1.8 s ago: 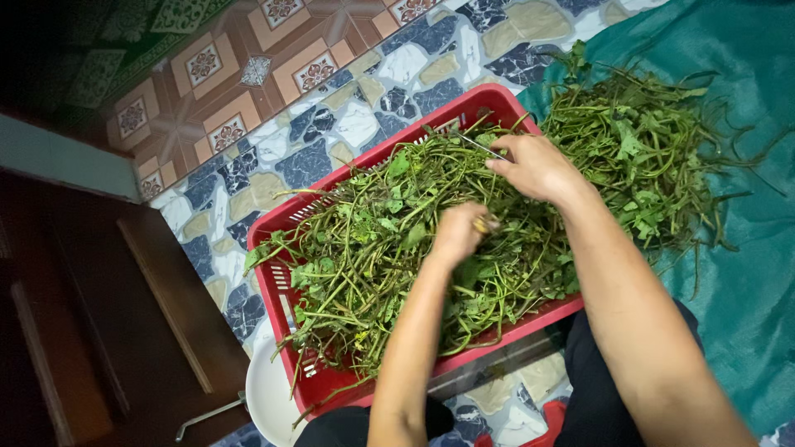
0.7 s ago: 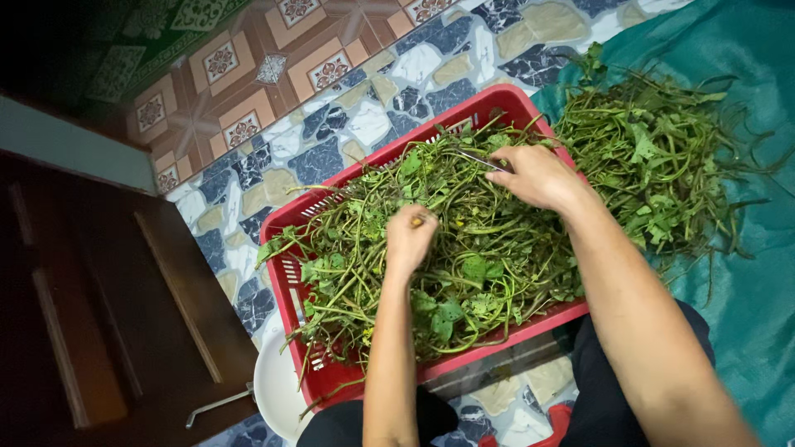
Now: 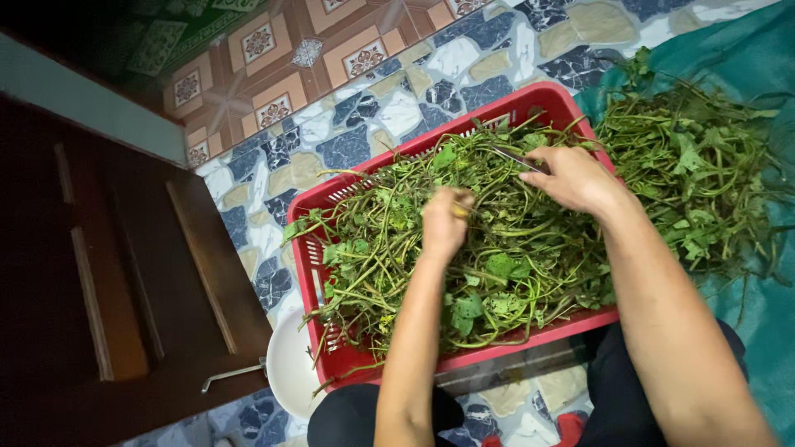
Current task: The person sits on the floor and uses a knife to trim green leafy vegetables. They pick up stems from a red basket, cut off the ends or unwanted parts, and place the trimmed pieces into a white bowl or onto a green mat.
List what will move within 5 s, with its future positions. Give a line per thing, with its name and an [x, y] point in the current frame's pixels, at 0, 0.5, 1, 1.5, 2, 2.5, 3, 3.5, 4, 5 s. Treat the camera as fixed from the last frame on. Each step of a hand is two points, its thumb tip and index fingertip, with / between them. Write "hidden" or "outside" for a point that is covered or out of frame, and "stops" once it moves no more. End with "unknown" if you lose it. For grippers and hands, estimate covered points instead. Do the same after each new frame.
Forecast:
black-handled knife: [532, 165] [512, 180] [504, 152] [488, 161] [506, 160] [460, 189] [470, 189] [498, 158] [508, 153] [536, 165]
handful of wilted vegetable scraps: [461, 209] [411, 180] [484, 204] [392, 209] [333, 217] [397, 233] [383, 221] [348, 171] [392, 198] [447, 251]
left hand: [467, 198]/[465, 194] [436, 184]/[407, 179] [482, 214]/[479, 190] [415, 212]/[410, 206] [349, 212]/[347, 211] [403, 233]/[401, 235] [399, 226]/[380, 214] [361, 173]/[357, 167] [402, 200]/[393, 200] [449, 257]/[451, 245]
right hand: [525, 179]/[532, 159] [503, 193]/[506, 176] [498, 173]/[493, 159] [472, 181]/[470, 178] [485, 156]/[484, 153] [460, 203]/[454, 185] [470, 201]/[468, 185] [490, 168]/[491, 163] [498, 163]/[498, 158] [521, 173]/[519, 162]

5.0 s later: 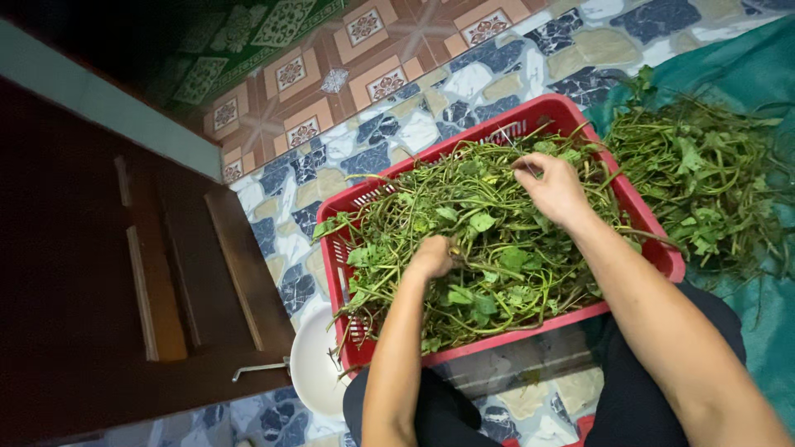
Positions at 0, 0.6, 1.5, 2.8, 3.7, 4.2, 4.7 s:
black-handled knife: [532, 168] [510, 168] [530, 150] [527, 151] [537, 143] [528, 151] [529, 151]
handful of wilted vegetable scraps: [455, 253] [496, 256] [449, 208] [503, 202] [495, 177] [492, 245] [442, 197]
left hand: [456, 258]/[458, 248] [489, 258]/[497, 246] [465, 203]/[461, 216] [501, 207]/[507, 186] [492, 183]/[495, 169] [494, 254]/[479, 246] [459, 195]/[459, 195]
right hand: [518, 175]/[516, 166] [502, 178]/[501, 169] [520, 161]/[516, 152] [517, 164]/[515, 154] [524, 154]/[520, 147] [518, 159]/[514, 150] [518, 160]/[514, 155]

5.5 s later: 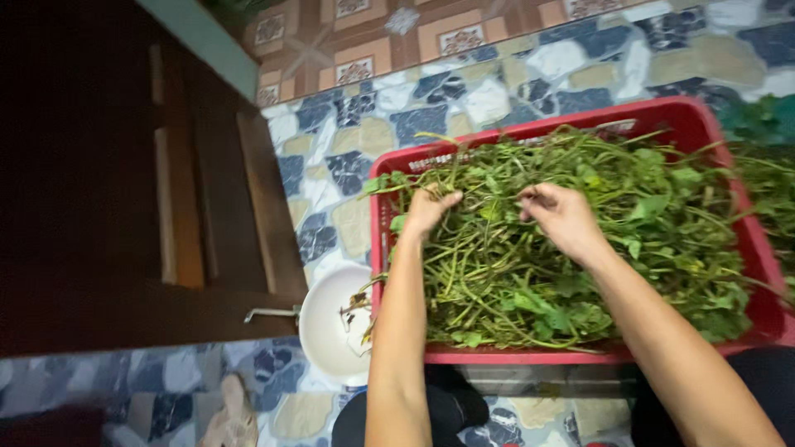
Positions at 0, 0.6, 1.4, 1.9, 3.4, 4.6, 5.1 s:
black-handled knife: [534, 199] [459, 207] [351, 236] [333, 229] [493, 218] [589, 201] [689, 163]
handful of wilted vegetable scraps: [439, 194] [390, 232] [356, 264] [329, 292] [329, 348] hidden hidden
long thin green stems: hidden [357, 198] [322, 222] [305, 206] [426, 197] [557, 197] [630, 143]
left hand: [461, 199]/[455, 196] [422, 243]/[423, 239] [378, 254]/[381, 255] [354, 293]/[351, 283] [427, 234]/[431, 232] [557, 202]/[555, 186] [616, 149]/[618, 134]
right hand: [525, 205]/[521, 198] [435, 211]/[435, 203] [342, 245]/[344, 241] [311, 228]/[314, 233] [491, 225]/[478, 201] [606, 159]/[569, 200] [680, 146]/[645, 144]

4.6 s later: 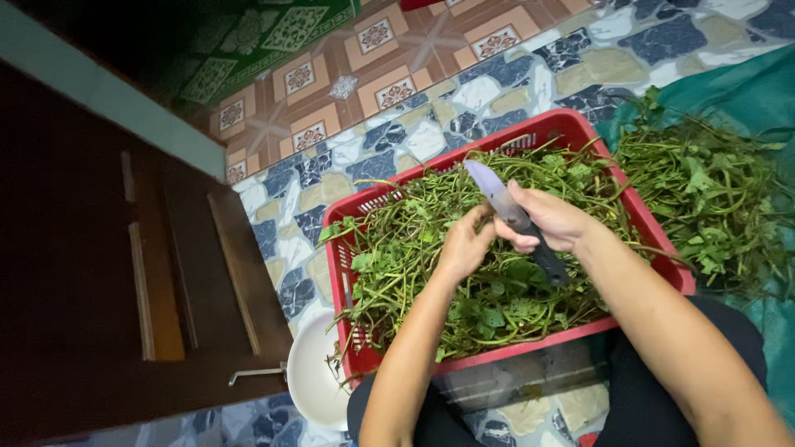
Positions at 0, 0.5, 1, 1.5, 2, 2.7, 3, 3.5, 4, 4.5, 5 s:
black-handled knife: [513, 217] [580, 172] [581, 167] [523, 178] [520, 168] [558, 182] [547, 185] [516, 223] [530, 218] [526, 221] [631, 169]
long thin green stems: [489, 217] [541, 160] [497, 202] [452, 194] [490, 188] [448, 187] [503, 204] [498, 228] [509, 220] [503, 224] hidden
left hand: [493, 222]/[489, 207] [537, 165]/[538, 152] [493, 206]/[493, 203] [436, 199]/[448, 201] [470, 207]/[481, 215] [447, 205]/[459, 201] [494, 215]/[512, 217] [492, 217]/[501, 224] [530, 226]/[511, 219] [489, 216]/[488, 217] [411, 246]/[411, 229]
right hand: [516, 179]/[498, 218] [567, 160]/[543, 162] [576, 155]/[551, 162] [533, 178]/[523, 152] [527, 183]/[512, 183] [567, 162]/[531, 181] [556, 163]/[522, 174] [513, 204]/[510, 231] [535, 194]/[518, 216] [528, 197]/[508, 213] [656, 136]/[627, 143]

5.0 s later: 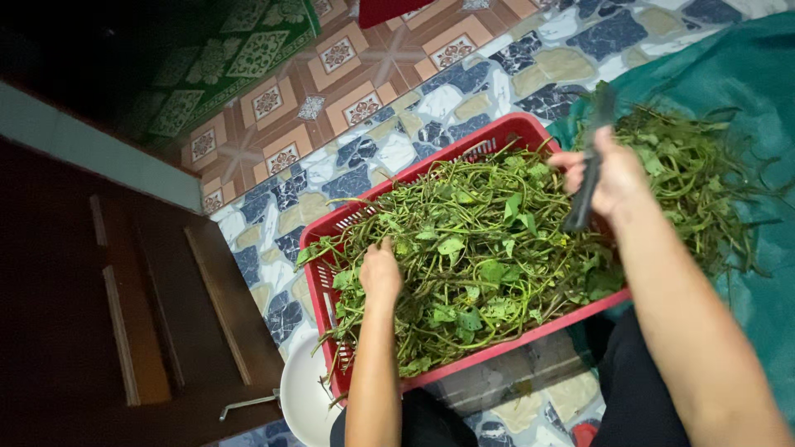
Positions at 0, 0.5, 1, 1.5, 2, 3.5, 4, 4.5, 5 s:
black-handled knife: [590, 161] [495, 223] [566, 156] [479, 214] [487, 215] [562, 176] [479, 234] [530, 175] [499, 210]
leafy green stem: hidden hidden [473, 218] [451, 203] [419, 207] [448, 227] [456, 229] [491, 187] [466, 217]
left hand: [390, 253]/[389, 236] [471, 218]/[471, 210] [463, 234]/[458, 229] [441, 230]/[445, 220] [416, 227]/[414, 224] [457, 222]/[465, 223] [476, 249]/[484, 253] [458, 234]/[477, 232] [454, 224]/[458, 212]
right hand: [609, 128]/[585, 136] [496, 186]/[473, 207] [568, 139]/[548, 127] [483, 213]/[472, 189] [487, 207]/[481, 227] [535, 141]/[538, 145] [466, 219]/[477, 242] [536, 145]/[520, 173] [491, 190]/[493, 219]

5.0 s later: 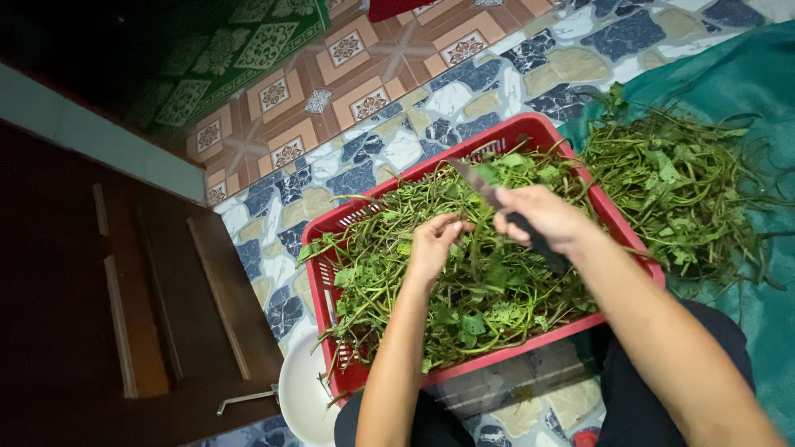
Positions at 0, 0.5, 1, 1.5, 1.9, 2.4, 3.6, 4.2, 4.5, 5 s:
black-handled knife: [507, 211] [503, 216] [591, 143] [556, 161] [526, 175] [535, 159] [506, 176] [622, 111] [553, 169] [481, 211]
leafy green stem: [472, 217] [467, 186] hidden hidden hidden hidden hidden hidden hidden hidden
green stem with broad leaves: hidden hidden [461, 206] [461, 229] [474, 221] [488, 204] [489, 215] [476, 241] [470, 221] [475, 221]
left hand: [460, 224]/[464, 212] [474, 220]/[471, 207] [468, 223]/[470, 216] [467, 194]/[475, 186] [449, 212]/[471, 206] [465, 235]/[470, 233] [463, 237]/[463, 232] [471, 242]/[478, 245] [459, 227]/[468, 226] [467, 227]/[478, 233]
right hand: [499, 191]/[500, 220] [490, 195]/[490, 218] [599, 126]/[584, 124] [500, 198]/[484, 167] [529, 162]/[513, 168] [545, 146]/[532, 161] [503, 181]/[505, 171] [621, 119]/[665, 96] [555, 172]/[537, 162] [484, 205]/[476, 220]

